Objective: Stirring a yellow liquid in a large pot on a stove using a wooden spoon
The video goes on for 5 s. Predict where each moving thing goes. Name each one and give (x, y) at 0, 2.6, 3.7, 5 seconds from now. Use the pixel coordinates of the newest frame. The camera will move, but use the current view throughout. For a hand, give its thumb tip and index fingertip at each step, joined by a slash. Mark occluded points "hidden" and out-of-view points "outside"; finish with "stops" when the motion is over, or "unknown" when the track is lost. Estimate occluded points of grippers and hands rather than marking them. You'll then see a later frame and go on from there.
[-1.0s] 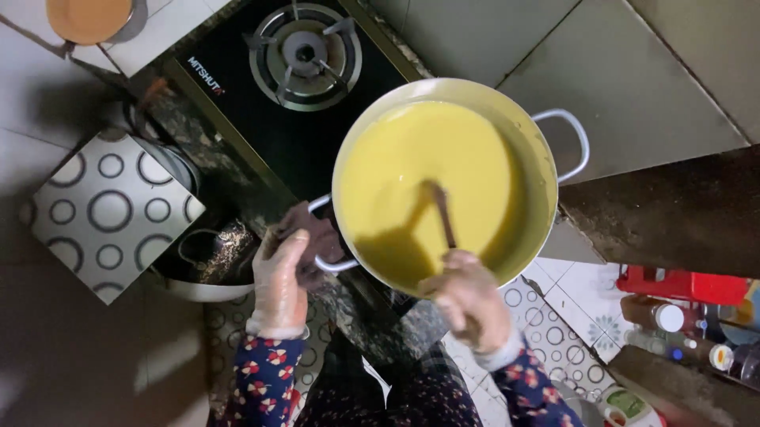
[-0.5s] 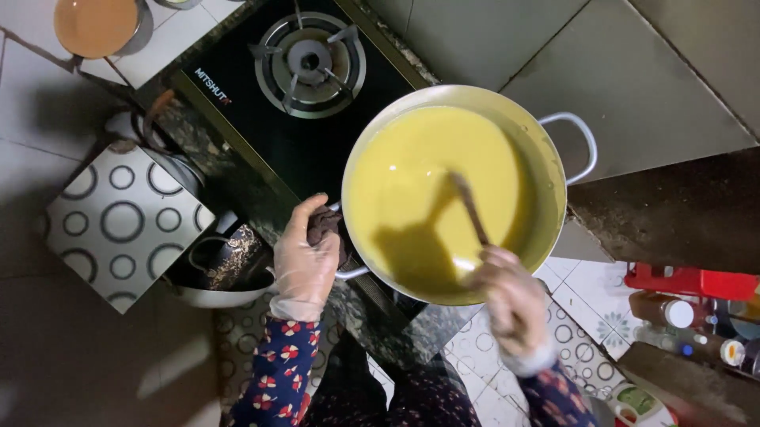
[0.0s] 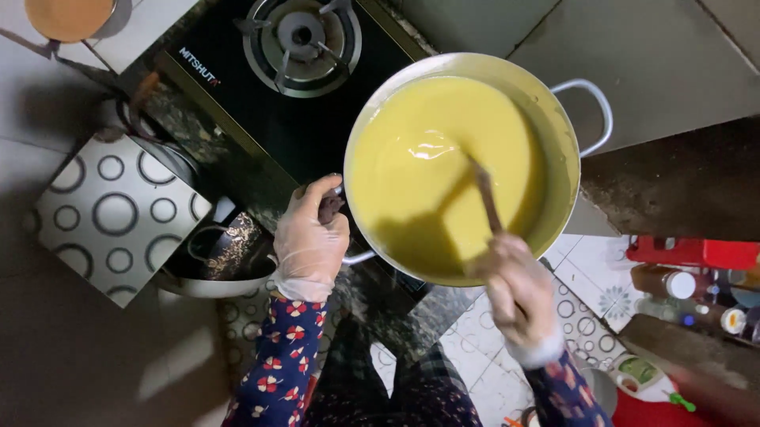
wooden spoon: (495, 225) (505, 215) (521, 217) (491, 222)
right hand: (492, 289)/(473, 283) (519, 271)/(502, 278) (556, 281)/(512, 263) (516, 315)/(514, 299)

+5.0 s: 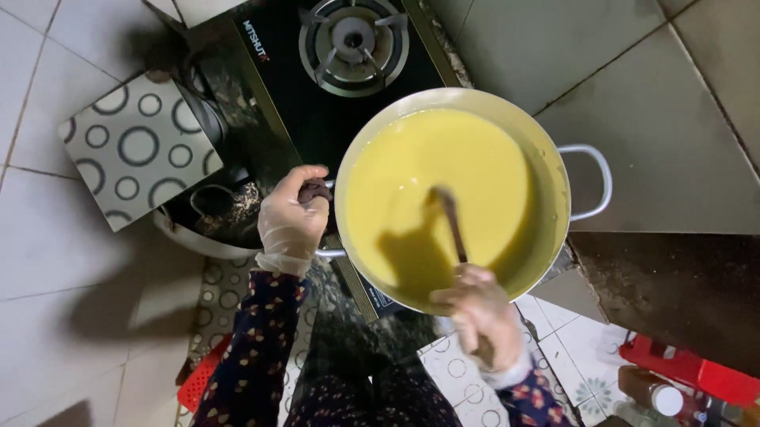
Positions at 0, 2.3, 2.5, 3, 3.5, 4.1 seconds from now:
wooden spoon: (461, 253) (587, 252) (489, 280) (553, 237) (446, 274) (489, 306)
right hand: (453, 349)/(460, 336) (715, 230)/(656, 239) (541, 294)/(516, 292) (600, 307)/(570, 265) (432, 333)/(417, 327) (465, 362)/(457, 358)

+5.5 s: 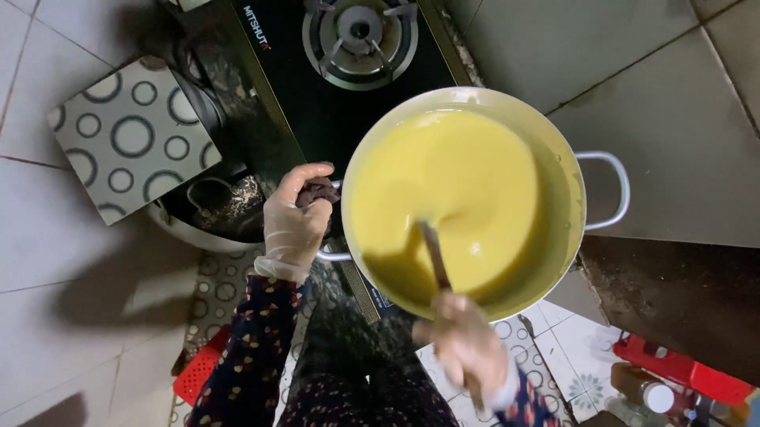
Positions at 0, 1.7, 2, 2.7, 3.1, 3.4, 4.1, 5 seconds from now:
wooden spoon: (445, 288) (559, 244) (582, 319) (546, 295) (488, 270) (445, 278) (456, 306) (478, 305)
right hand: (432, 352)/(440, 366) (593, 318)/(559, 279) (679, 329)/(621, 327) (562, 356)/(528, 340) (435, 325)/(428, 319) (428, 339)/(420, 331) (444, 372)/(432, 366) (471, 385)/(451, 361)

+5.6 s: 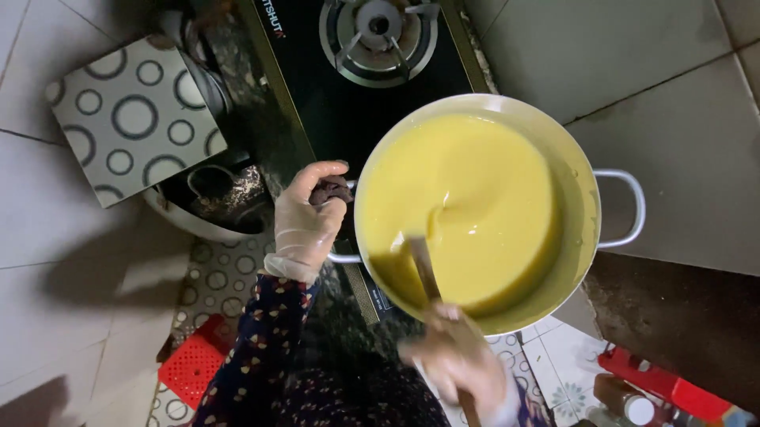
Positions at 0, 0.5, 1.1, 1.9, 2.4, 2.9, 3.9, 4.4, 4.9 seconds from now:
wooden spoon: (435, 300) (438, 297) (432, 291) (514, 307) (517, 307) (512, 294) (438, 278) (431, 284) (474, 328)
dark brown cloth: (330, 192) (332, 192) (336, 190) (334, 194) (334, 194) (323, 201) hidden hidden (299, 224)
left hand: (332, 205)/(346, 170) (331, 204)/(345, 169) (334, 199)/(352, 180) (337, 201)/(352, 176) (336, 201)/(351, 175) (327, 196)/(331, 168) (380, 327)/(398, 322) (356, 335)/(366, 325) (300, 220)/(294, 192)
right hand: (445, 390)/(418, 368) (435, 382)/(411, 359) (453, 399)/(417, 356) (512, 329)/(502, 331) (495, 384)/(471, 358) (490, 343)/(465, 329) (420, 341)/(416, 316) (429, 348)/(406, 349) (468, 380)/(446, 397)

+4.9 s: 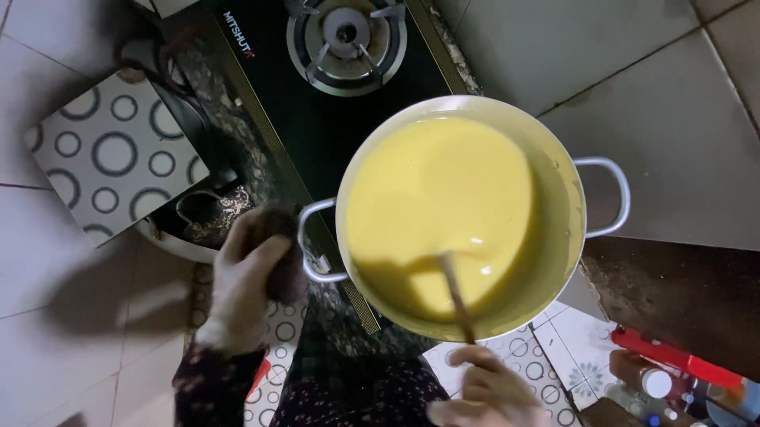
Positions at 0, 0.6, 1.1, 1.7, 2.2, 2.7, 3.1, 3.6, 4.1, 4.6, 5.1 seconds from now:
wooden spoon: (468, 334) (426, 333) (431, 322) (488, 282) (488, 319) (448, 337) (465, 344) (433, 325) (437, 332) (609, 286) (463, 276)
dark brown cloth: (280, 249) (308, 210) (312, 208) (310, 208) (314, 209) (310, 211) stops
left hand: (280, 245)/(272, 216) (313, 222)/(312, 198) (315, 219)/(311, 201) (314, 220)/(311, 197) stops
right hand: (466, 389)/(446, 409) (413, 400)/(419, 409) (413, 389)/(406, 386) (446, 388)/(427, 323) (470, 397)/(445, 367) (424, 409)/(425, 409) (435, 381)/(413, 377) (408, 387)/(403, 390) (436, 392)/(413, 390) (644, 331)/(615, 290) (472, 311)/(470, 289)

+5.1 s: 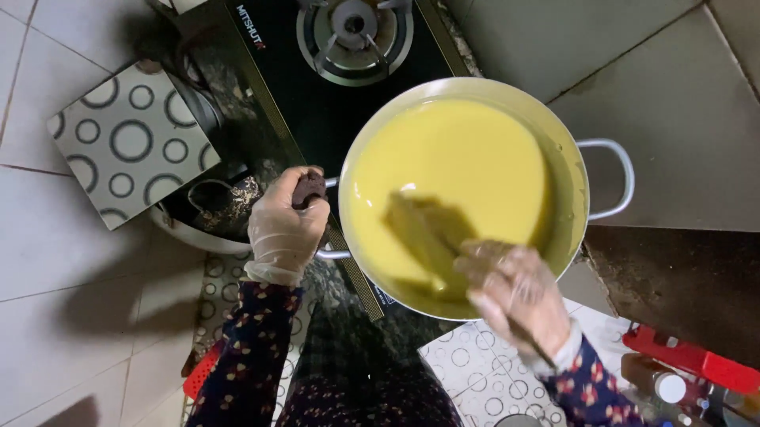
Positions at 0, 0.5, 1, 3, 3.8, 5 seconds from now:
wooden spoon: (461, 255) (439, 326) (444, 305) (443, 324) (439, 244) (484, 236)
right hand: (469, 289)/(467, 267) (443, 399)/(437, 401) (422, 362)/(411, 351) (420, 392)/(424, 402) (422, 289)/(409, 299) (472, 299)/(451, 291)

